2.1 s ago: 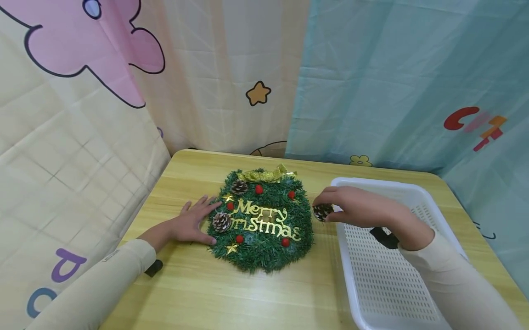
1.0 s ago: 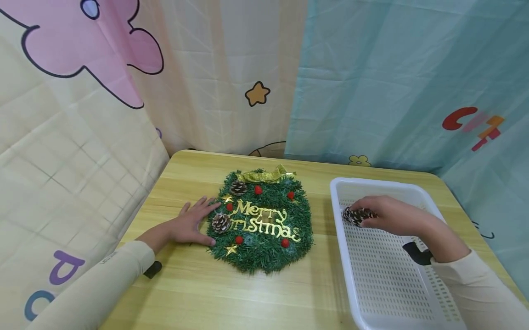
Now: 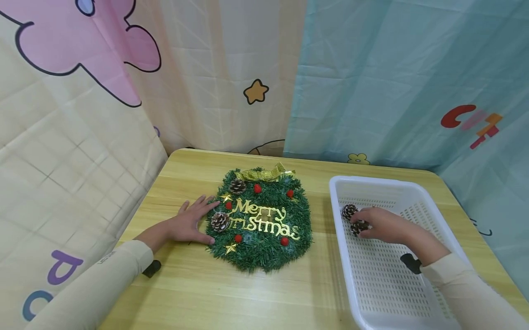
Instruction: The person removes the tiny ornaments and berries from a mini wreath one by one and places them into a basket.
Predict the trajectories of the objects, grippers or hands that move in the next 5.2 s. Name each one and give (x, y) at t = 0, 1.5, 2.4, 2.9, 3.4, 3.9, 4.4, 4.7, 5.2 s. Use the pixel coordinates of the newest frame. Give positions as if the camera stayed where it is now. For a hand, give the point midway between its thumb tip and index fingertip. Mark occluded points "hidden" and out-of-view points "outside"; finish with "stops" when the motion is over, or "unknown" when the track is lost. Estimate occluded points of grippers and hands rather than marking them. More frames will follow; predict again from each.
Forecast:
right hand: (352, 233) (351, 230) (351, 222) (346, 217) (337, 212) (323, 209) (302, 212) (290, 210) (271, 208)

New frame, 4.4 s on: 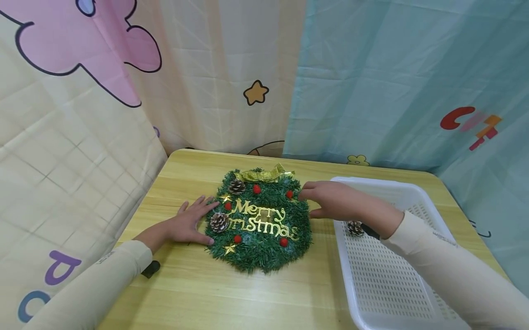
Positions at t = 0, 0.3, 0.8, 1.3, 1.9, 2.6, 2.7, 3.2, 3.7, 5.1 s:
white-tipped brown pine cone: (219, 222) (219, 222) (219, 222) (219, 222) (219, 222) (219, 222) (219, 222) (218, 222) (218, 223) (256, 194)
right hand: (301, 213) (289, 211) (270, 209) (249, 211) (226, 218) (207, 223) (207, 224) (206, 224) (209, 224) (249, 196)

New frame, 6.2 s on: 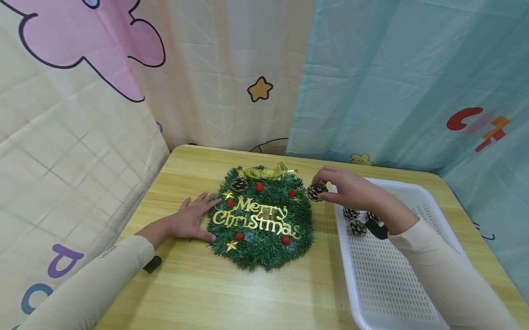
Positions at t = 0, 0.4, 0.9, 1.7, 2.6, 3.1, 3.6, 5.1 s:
white-tipped brown pine cone: (317, 192) (331, 199) (347, 205) (378, 216) (379, 228) (378, 229) (377, 231) (377, 234)
right hand: (314, 193) (328, 202) (346, 208) (378, 220) (377, 234) (376, 235) (376, 233) (327, 199)

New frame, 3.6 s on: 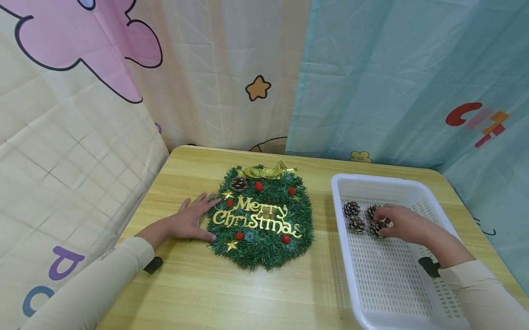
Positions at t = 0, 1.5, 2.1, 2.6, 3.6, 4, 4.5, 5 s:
right hand: (376, 230) (327, 197) (304, 198) (283, 201) (246, 189) (236, 185) (230, 180) (231, 184)

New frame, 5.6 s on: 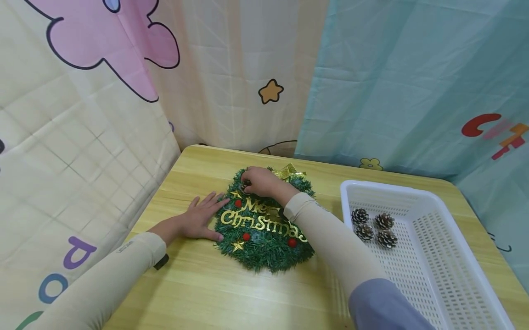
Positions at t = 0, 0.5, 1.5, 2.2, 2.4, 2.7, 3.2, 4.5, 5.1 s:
white-tipped brown pine cone: (246, 184) (246, 185) (246, 184) (251, 179) (253, 178) (253, 181) (258, 187) (276, 194) (289, 194)
right hand: (239, 188) (240, 191) (239, 191) (244, 183) (245, 183) (246, 187) (252, 194) (270, 199) (283, 200)

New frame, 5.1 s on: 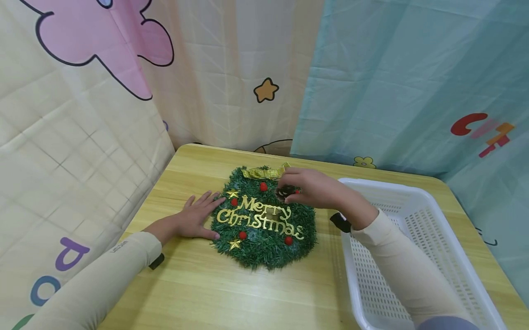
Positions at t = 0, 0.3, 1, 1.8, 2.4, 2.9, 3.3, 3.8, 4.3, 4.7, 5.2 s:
white-tipped brown pine cone: (286, 192) (296, 193) (329, 201) (368, 215) (365, 235) (363, 241) stops
right hand: (280, 199) (290, 199) (324, 207) (359, 222) (360, 244) (359, 250) (359, 250) (359, 249) (359, 249) (359, 240) (345, 216)

